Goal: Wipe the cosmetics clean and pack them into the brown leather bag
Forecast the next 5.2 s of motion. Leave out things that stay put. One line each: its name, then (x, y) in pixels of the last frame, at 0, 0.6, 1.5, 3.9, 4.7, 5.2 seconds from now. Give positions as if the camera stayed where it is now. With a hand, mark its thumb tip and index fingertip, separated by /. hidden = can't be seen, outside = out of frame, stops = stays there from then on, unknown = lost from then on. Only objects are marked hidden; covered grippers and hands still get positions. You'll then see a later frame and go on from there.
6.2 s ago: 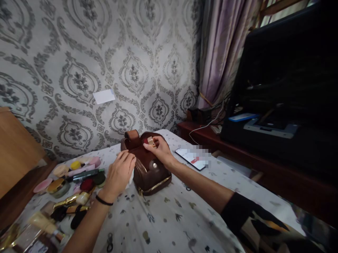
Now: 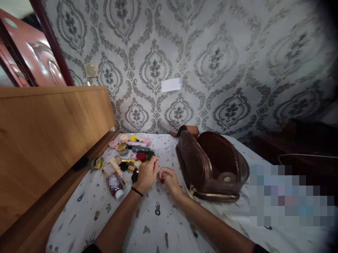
white wipe: hidden hidden hidden (150, 191) (180, 177) (166, 171)
round pink cosmetic jar: (114, 143) (114, 143) (114, 143) (154, 169) (157, 176) (160, 181)
left hand: (156, 161)/(159, 161) (158, 165)/(159, 167) (158, 166)/(159, 168) (158, 175)/(160, 160) (177, 180)/(179, 170) (166, 170)/(164, 168)
right hand: (162, 177)/(160, 180) (160, 181)/(157, 185) (159, 182)/(157, 185) (169, 166)/(159, 167) (171, 170)/(164, 169) (169, 172)/(165, 172)

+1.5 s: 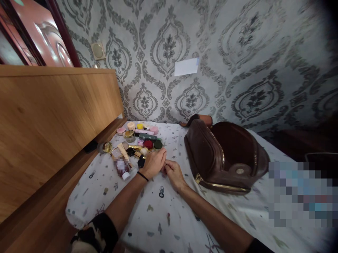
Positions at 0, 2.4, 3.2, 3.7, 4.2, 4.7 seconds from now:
white wipe: hidden (156, 176) (188, 165) (173, 158) (165, 155) (165, 156)
round pink cosmetic jar: (121, 131) (161, 156) (164, 163) (165, 168) (166, 163) (166, 163)
left hand: (165, 154)/(166, 155) (165, 162)/(168, 148) (184, 168)/(187, 158) (173, 157)/(172, 156) (165, 150)/(160, 154) (162, 148)/(160, 151)
right hand: (165, 168)/(163, 171) (177, 154)/(166, 155) (178, 158)/(172, 157) (176, 160)/(172, 160) (180, 158)/(170, 156) (181, 157)/(171, 156)

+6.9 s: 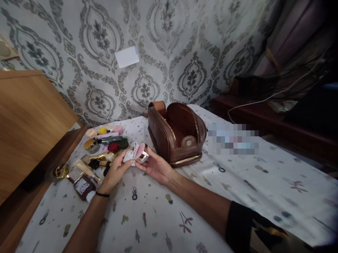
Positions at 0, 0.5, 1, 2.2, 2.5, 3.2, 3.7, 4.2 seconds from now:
white wipe: (130, 155) (130, 154) (135, 162) (127, 158) (132, 161) (132, 160) (128, 158) (127, 173)
round pink cosmetic jar: (142, 153) (142, 153) (139, 154) (131, 170) (135, 166) (142, 157) (142, 157) (139, 157)
left hand: (133, 159)/(134, 148) (134, 158)/(131, 150) (142, 164)/(138, 146) (130, 155)/(131, 150) (137, 161)/(135, 146) (136, 167)/(137, 146) (126, 153)/(126, 151) (124, 152)/(125, 153)
right hand: (145, 147)/(141, 148) (147, 146)/(141, 150) (141, 155)/(140, 148) (133, 167)/(131, 154) (138, 158)/(136, 154) (146, 149)/(136, 156) stops

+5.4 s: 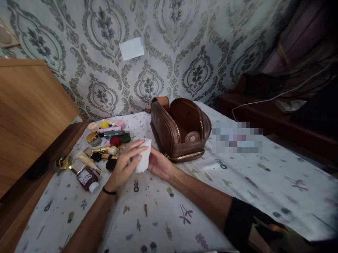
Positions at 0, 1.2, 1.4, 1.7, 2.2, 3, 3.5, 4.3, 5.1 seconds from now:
white wipe: (144, 156) (134, 156) (129, 154) (132, 155) (140, 154) (127, 153) (131, 152) (135, 151) (128, 153)
round pink cosmetic jar: hidden hidden (131, 164) (136, 157) (144, 148) (135, 156) stops
left hand: (141, 155)/(148, 148) (130, 147)/(132, 151) (128, 144)/(127, 153) (129, 144)/(133, 151) (145, 155)/(142, 142) (126, 145)/(134, 145) (135, 150)/(136, 142) (144, 160)/(140, 144) (133, 150)/(137, 144)
right hand: (146, 145)/(142, 144) (136, 164)/(135, 146) (135, 165)/(134, 148) (141, 154)/(137, 145) (146, 144)/(141, 145) (140, 152)/(134, 158) (142, 151)/(137, 155) (142, 149)/(136, 158) (135, 158)/(135, 158)

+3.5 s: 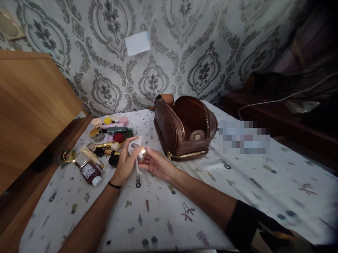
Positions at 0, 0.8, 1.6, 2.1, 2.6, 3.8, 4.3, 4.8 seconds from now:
left hand: (138, 146)/(139, 139) (147, 157)/(143, 141) (137, 146)/(140, 141) (142, 151)/(142, 139) (135, 143)/(137, 149) (143, 154)/(141, 138) (142, 150)/(142, 138) (142, 152)/(142, 140)
right hand: (146, 148)/(141, 152) (146, 146)/(139, 155) (138, 155)/(138, 154) (141, 147)/(139, 156) (140, 151)/(139, 153) (144, 146)/(140, 156) (144, 145)/(143, 150) (140, 149)/(139, 158)

